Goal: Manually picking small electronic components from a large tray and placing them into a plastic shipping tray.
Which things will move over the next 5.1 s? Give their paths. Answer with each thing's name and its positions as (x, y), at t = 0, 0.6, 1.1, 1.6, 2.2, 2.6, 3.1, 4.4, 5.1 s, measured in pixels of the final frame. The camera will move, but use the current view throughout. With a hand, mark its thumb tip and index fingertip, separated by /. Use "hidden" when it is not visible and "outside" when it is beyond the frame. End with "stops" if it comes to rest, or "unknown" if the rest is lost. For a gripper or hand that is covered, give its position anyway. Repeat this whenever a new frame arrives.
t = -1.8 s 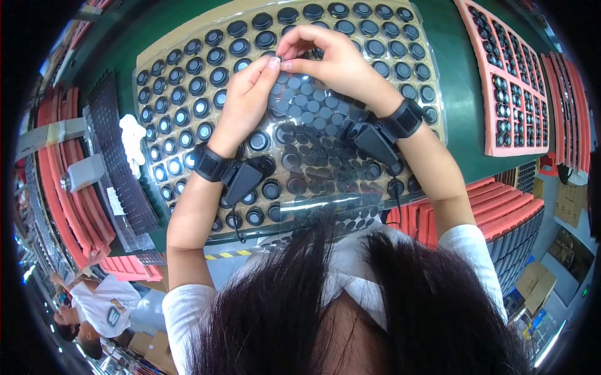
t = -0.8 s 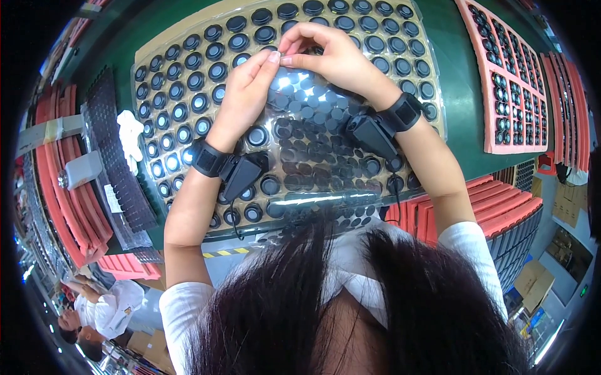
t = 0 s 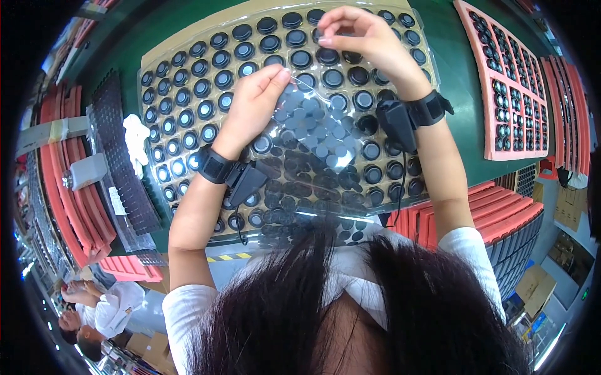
clear plastic sheet of black round stickers: (310, 164) (310, 166) (312, 166) (313, 167) (304, 169) (327, 162) stops
left hand: (288, 73)/(290, 87) (291, 74)/(291, 89) (292, 72)/(295, 88) (293, 72)/(296, 86) (292, 75)/(281, 92) (298, 80)/(297, 85) (308, 80)/(302, 79) (308, 97)/(304, 91) (309, 98)/(303, 93)
right hand: (322, 45)/(315, 27) (349, 57)/(344, 47) (345, 64)/(341, 55) (343, 63)/(341, 55) (346, 80)/(344, 71) (341, 73)/(336, 55) (329, 99)/(323, 80) (322, 97)/(321, 84) (321, 96)/(313, 86)

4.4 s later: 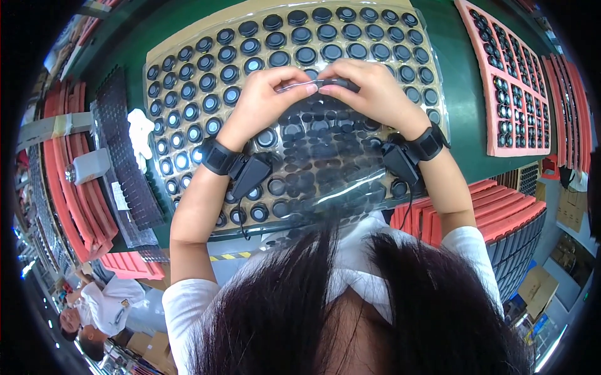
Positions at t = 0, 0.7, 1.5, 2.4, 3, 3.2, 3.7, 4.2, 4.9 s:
clear plastic sheet of black round stickers: (329, 157) (329, 158) (312, 166) (304, 169) (302, 168) (298, 168) (301, 169) (305, 160) (294, 153)
small black round sticker: hidden hidden hidden hidden (344, 61) (342, 61) (370, 24) outside outside
left hand: (313, 90)/(310, 85) (314, 91)/(309, 86) (315, 98)/(307, 94) (314, 97)/(303, 97) (314, 100)/(301, 99) (314, 102)/(301, 99) (316, 104)/(303, 101) (297, 94)/(292, 95) (275, 86)/(272, 88)
right hand: (327, 91)/(326, 78) (326, 89)/(319, 79) (330, 93)/(325, 85) (374, 63)/(376, 46) (347, 72)/(345, 56) (346, 76)/(343, 57) (340, 30)/(337, 14) (400, 9)/outside (358, 11)/outside

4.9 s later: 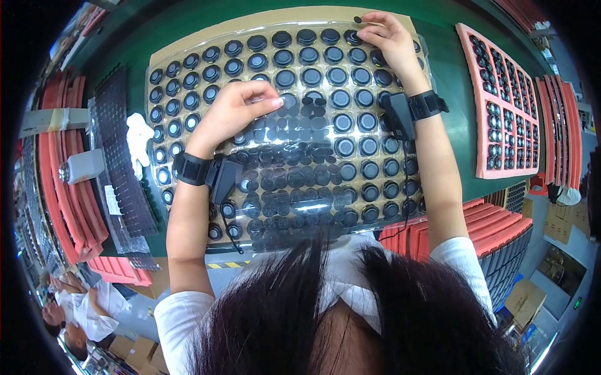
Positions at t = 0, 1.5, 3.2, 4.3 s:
small black round sticker: (358, 20) (374, 34) stops
right hand: (363, 33)/(365, 18) (375, 34)/(377, 22) (378, 37)/(379, 34) (378, 35)/(377, 32)

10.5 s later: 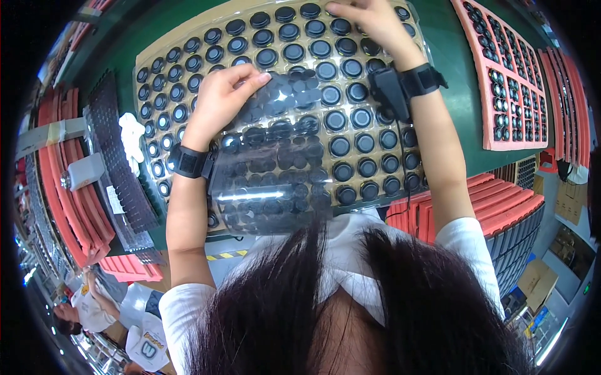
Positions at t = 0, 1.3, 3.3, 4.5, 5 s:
left hand: (265, 78)/(257, 85) (269, 78)/(263, 73) stops
right hand: (329, 0)/outside (276, 75)/(259, 59) (276, 70)/(261, 62) (273, 66)/(261, 61) (273, 66)/(261, 61)

